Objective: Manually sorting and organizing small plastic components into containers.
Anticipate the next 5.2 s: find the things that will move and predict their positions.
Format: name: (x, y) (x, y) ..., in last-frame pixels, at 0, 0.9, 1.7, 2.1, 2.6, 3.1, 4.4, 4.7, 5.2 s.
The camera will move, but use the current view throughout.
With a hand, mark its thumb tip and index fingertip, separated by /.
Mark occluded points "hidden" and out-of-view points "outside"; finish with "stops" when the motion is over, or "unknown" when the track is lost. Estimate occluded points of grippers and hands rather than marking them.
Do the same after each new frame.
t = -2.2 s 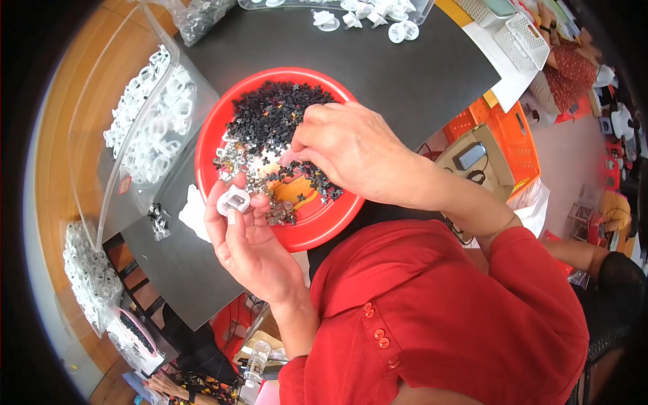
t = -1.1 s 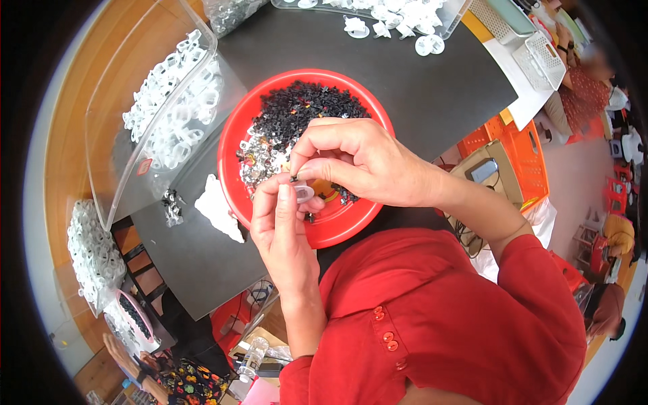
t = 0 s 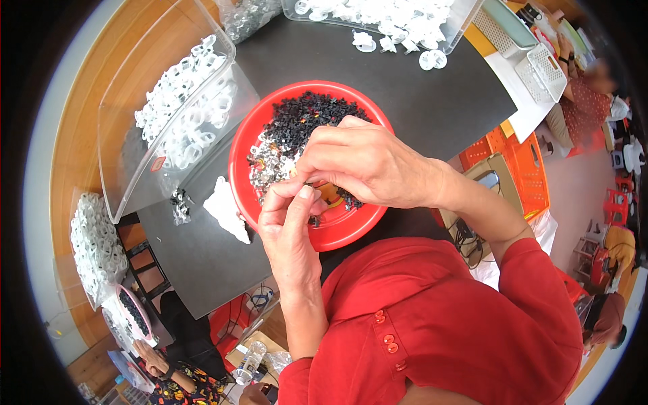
white round plastic cap: hidden (317, 192) (310, 178) (310, 179) (306, 177) (89, 89) hidden hidden hidden
white round plastic cap: hidden hidden hidden hidden hidden hidden (238, 195) (246, 199) (253, 205)
left hand: (304, 188)/(302, 183) (298, 184)/(307, 184) (298, 188)/(297, 162) (296, 189)/(295, 165) (298, 185)/(293, 166) (73, 104)/(121, 65) (224, 208)/(231, 175) (230, 207)/(244, 174) (234, 210)/(248, 176)
right hand: (318, 182)/(313, 176) (324, 177)/(327, 171) (328, 184)/(328, 175) (328, 188)/(328, 176) (323, 182)/(321, 173) (363, 29)/(366, 22) (327, 164)/(324, 158) (319, 200)/(318, 192) (321, 195)/(317, 187)

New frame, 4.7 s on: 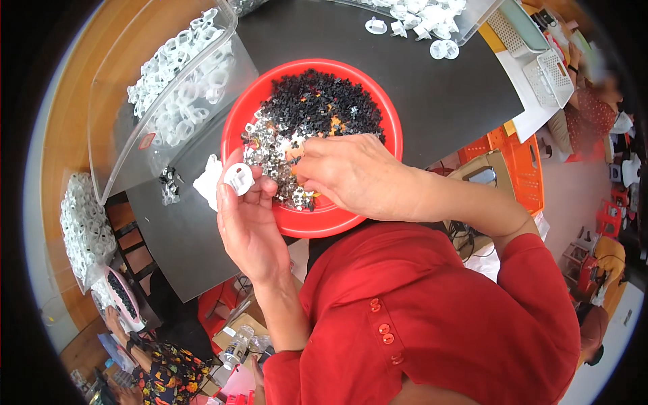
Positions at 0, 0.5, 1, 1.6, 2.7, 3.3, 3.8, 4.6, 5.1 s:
white round plastic cap: (238, 179) (245, 186) (247, 185) (250, 189) (280, 182) (294, 170) (285, 171) (292, 164) (282, 164)
small metal clip: hidden hidden hidden hidden (301, 161) (301, 170) (286, 173) (297, 163) hidden
left hand: (220, 188)/(237, 153) (225, 191)/(241, 155) (227, 189)/(241, 156) (235, 187)/(248, 162) (269, 172)/(287, 153) (273, 172)/(288, 136) (267, 181)/(275, 139) (286, 173)/(278, 142) (273, 174)/(269, 142)
right hand: (315, 184)/(314, 175) (317, 178)/(314, 170) (318, 195)/(313, 189) (314, 194)/(313, 190) (313, 160)/(317, 156) (321, 173)/(320, 168) (315, 181)/(308, 173) (311, 160)/(309, 150) (320, 149)/(314, 143)

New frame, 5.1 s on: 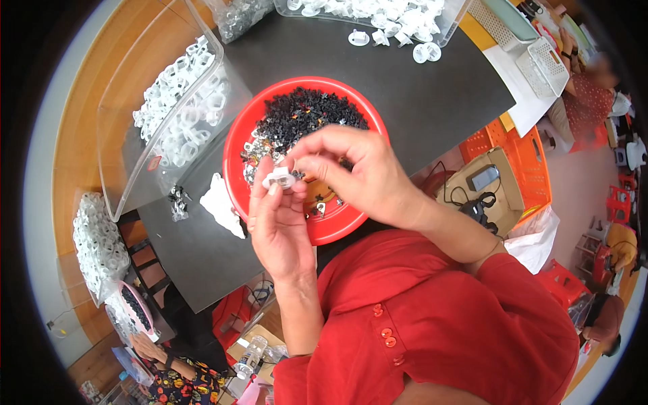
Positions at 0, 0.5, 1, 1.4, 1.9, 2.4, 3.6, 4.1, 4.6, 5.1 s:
white round plastic cap: (278, 179) (267, 186) (294, 191) (276, 196) (291, 193) (291, 174) (272, 173) hidden hidden hidden
white round plastic cap: (358, 38) (358, 38) (358, 38) (358, 38) (358, 38) (358, 38) (358, 38) (356, 39) (301, 153) (289, 168)
left hand: (270, 189)/(266, 159) (261, 191)/(257, 166) (275, 183)/(287, 171) (287, 186)/(289, 179) (284, 186)/(290, 172) (277, 185)/(286, 152) (257, 179)/(250, 148) (122, 136)/(162, 92) (292, 159)/(286, 139) (279, 175)/(273, 156)
right hand: (310, 162)/(304, 157) (313, 167)/(317, 161) (302, 179)/(302, 164) (309, 181)/(306, 172) (306, 181)/(306, 172) (305, 183)/(309, 173) (299, 157)/(296, 149) (357, 45)/(360, 34) (315, 131)/(312, 157) (305, 154)/(302, 157)

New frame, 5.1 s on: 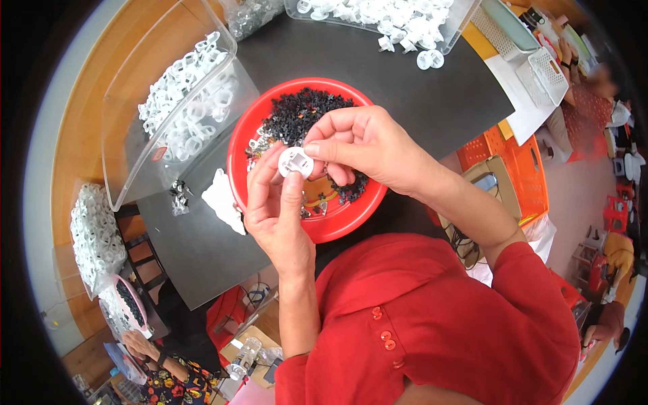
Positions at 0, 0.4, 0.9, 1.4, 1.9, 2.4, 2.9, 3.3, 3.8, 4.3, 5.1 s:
white round plastic cap: (296, 163) (245, 184) (248, 190) (283, 199) (281, 199) (298, 174) (297, 174) (296, 175) (291, 175) (282, 181) (262, 189)
left hand: (285, 169)/(280, 152) (224, 191)/(236, 166) (228, 194)/(239, 167) (290, 189)/(289, 178) (293, 183)/(290, 179) (280, 180)/(279, 155) (282, 183)/(282, 161) (279, 182)/(280, 151) (283, 180)/(279, 155) (275, 190)/(268, 161) (265, 188)/(256, 170)
right hand: (313, 150)/(309, 153) (318, 160)/(317, 154) (326, 202)/(319, 196) (313, 176)/(306, 177) (308, 178)/(309, 170) (314, 172)/(317, 166) (315, 175)/(309, 167) (309, 164)/(311, 162) (306, 167)/(305, 163) stops

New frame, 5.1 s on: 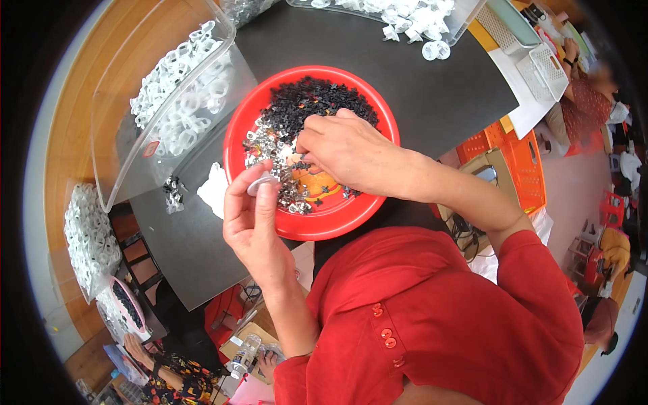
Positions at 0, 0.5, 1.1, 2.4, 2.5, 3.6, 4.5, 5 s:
white round plastic cap: (262, 185) (296, 189) (300, 167) (290, 163) (290, 160) hidden hidden hidden
white round plastic cap: (391, 33) (391, 33) (391, 33) (391, 33) (391, 33) (325, 141) (264, 173) (253, 179)
small black plastic piece: hidden (292, 172) (299, 152) hidden hidden hidden hidden hidden
left hand: (265, 184)/(255, 164) (282, 175)/(286, 169) (278, 169)/(285, 146) (280, 170)/(280, 154) (280, 169)/(281, 153) (313, 141)/(314, 123) (256, 187)/(239, 157) (241, 197)/(231, 166)
right hand: (311, 161)/(309, 152) (309, 176)/(299, 163) (314, 155)/(315, 145) (307, 168)/(306, 156) (308, 166)/(306, 153) (338, 139)/(315, 124) (341, 153)/(337, 142) (312, 199)/(314, 197)

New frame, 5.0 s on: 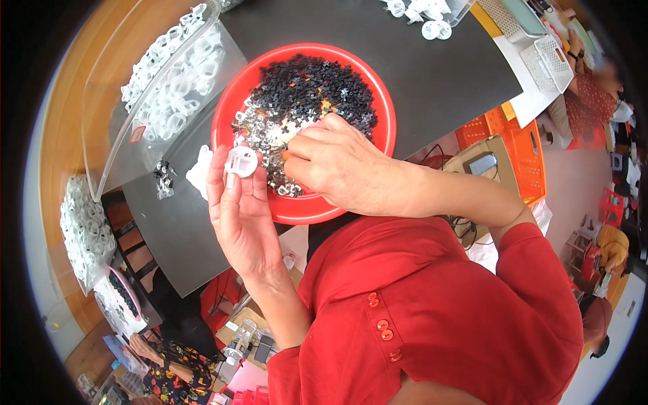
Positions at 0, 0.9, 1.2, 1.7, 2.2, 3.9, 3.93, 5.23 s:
white round plastic cap: (242, 161) (274, 166) (285, 167) (289, 166) (290, 152) (287, 148) (287, 148) (303, 167)
small metal clip: hidden (277, 152) (277, 150) (280, 144) (289, 127) (292, 143) (292, 143) hidden
left hand: (229, 180)/(219, 147) (273, 163)/(270, 151) (271, 155)/(275, 151) (274, 153)/(278, 150) (275, 158)/(272, 138) (283, 153)/(272, 130) (283, 152)/(272, 130) (279, 155)/(288, 146)
right hand: (303, 180)/(305, 178) (292, 148)/(293, 147) (291, 144)/(292, 142) (299, 138)/(295, 133) (305, 122)/(308, 120) (305, 134)/(303, 131) (305, 135)/(302, 132) (304, 157)/(301, 142)

